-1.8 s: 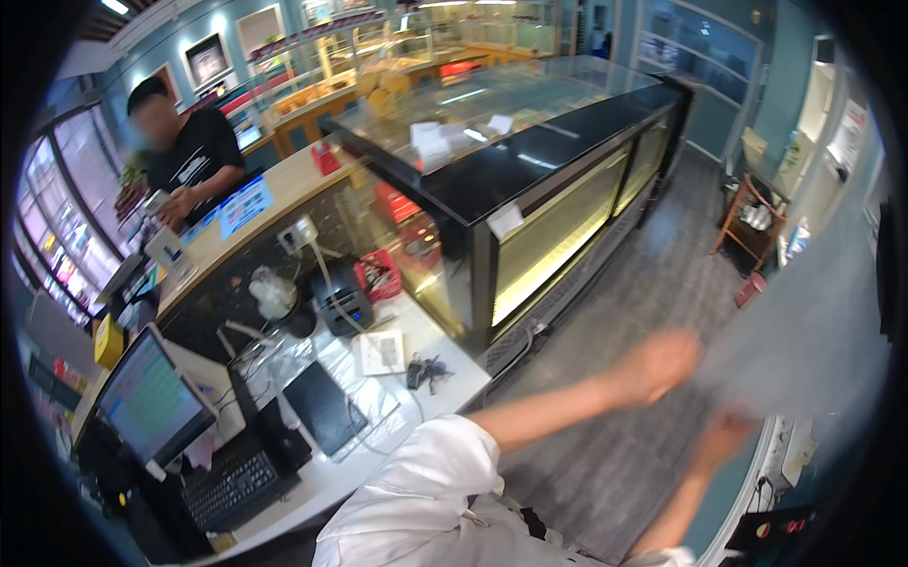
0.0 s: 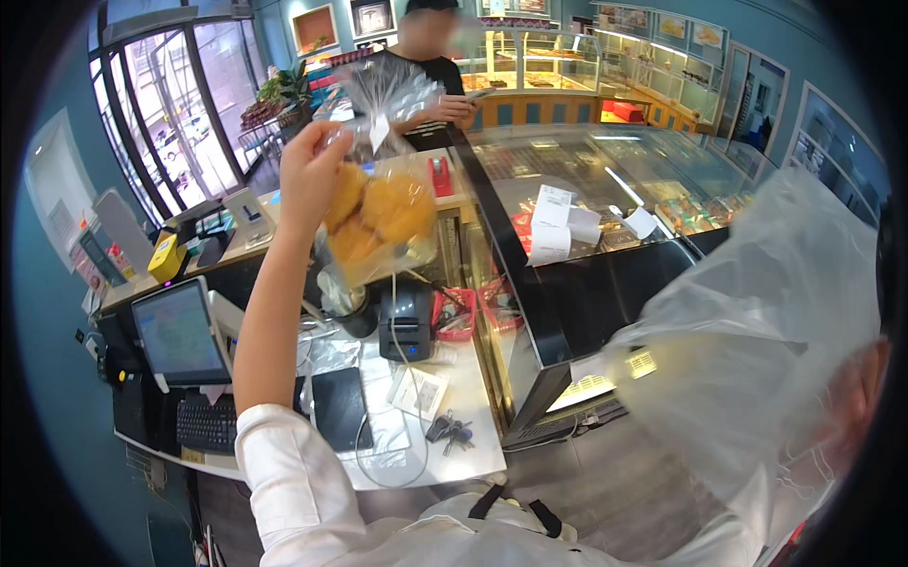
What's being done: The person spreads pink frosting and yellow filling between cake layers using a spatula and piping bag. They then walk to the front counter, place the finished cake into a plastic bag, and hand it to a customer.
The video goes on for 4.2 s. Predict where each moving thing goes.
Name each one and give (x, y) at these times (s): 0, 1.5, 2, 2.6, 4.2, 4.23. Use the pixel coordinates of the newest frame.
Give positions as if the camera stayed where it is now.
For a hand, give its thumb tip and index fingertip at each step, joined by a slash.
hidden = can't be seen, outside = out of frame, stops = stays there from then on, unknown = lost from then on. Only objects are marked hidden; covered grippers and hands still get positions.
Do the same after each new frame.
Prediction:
translucent white plastic carrier bag: (752, 347) (414, 423) (412, 428) (420, 431) (427, 402) (430, 402)
clear bag of golden pastries: (377, 206) (272, 415) (285, 437) (388, 418) (431, 403) (434, 406)
left hand: (347, 137)/(348, 134) (220, 388)/(217, 369) (227, 409)/(238, 392) (338, 393)/(340, 394) (367, 382)/(344, 341) (372, 389)/(346, 346)

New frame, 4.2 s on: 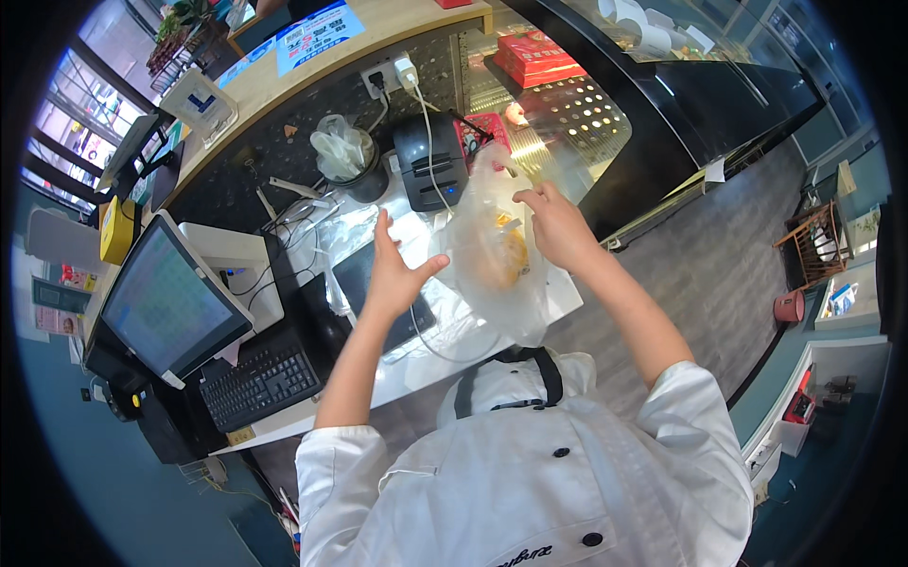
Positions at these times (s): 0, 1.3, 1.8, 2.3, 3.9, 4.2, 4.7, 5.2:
translucent white plastic carrier bag: (494, 248) outside outside outside outside hidden hidden hidden
clear bag of golden pastries: (499, 251) outside outside outside outside hidden hidden hidden
left hand: (437, 251)/(386, 207) outside outside (363, 201)/(377, 174) (750, 221)/(745, 225) (745, 181)/(740, 183) (777, 167)/(772, 166) (809, 146)/(807, 147)
right hand: (535, 229)/(515, 202) outside outside (454, 205)/(438, 203) (740, 329)/(736, 335) (764, 307)/(763, 312) (793, 251)/(790, 253) (819, 185)/(818, 186)

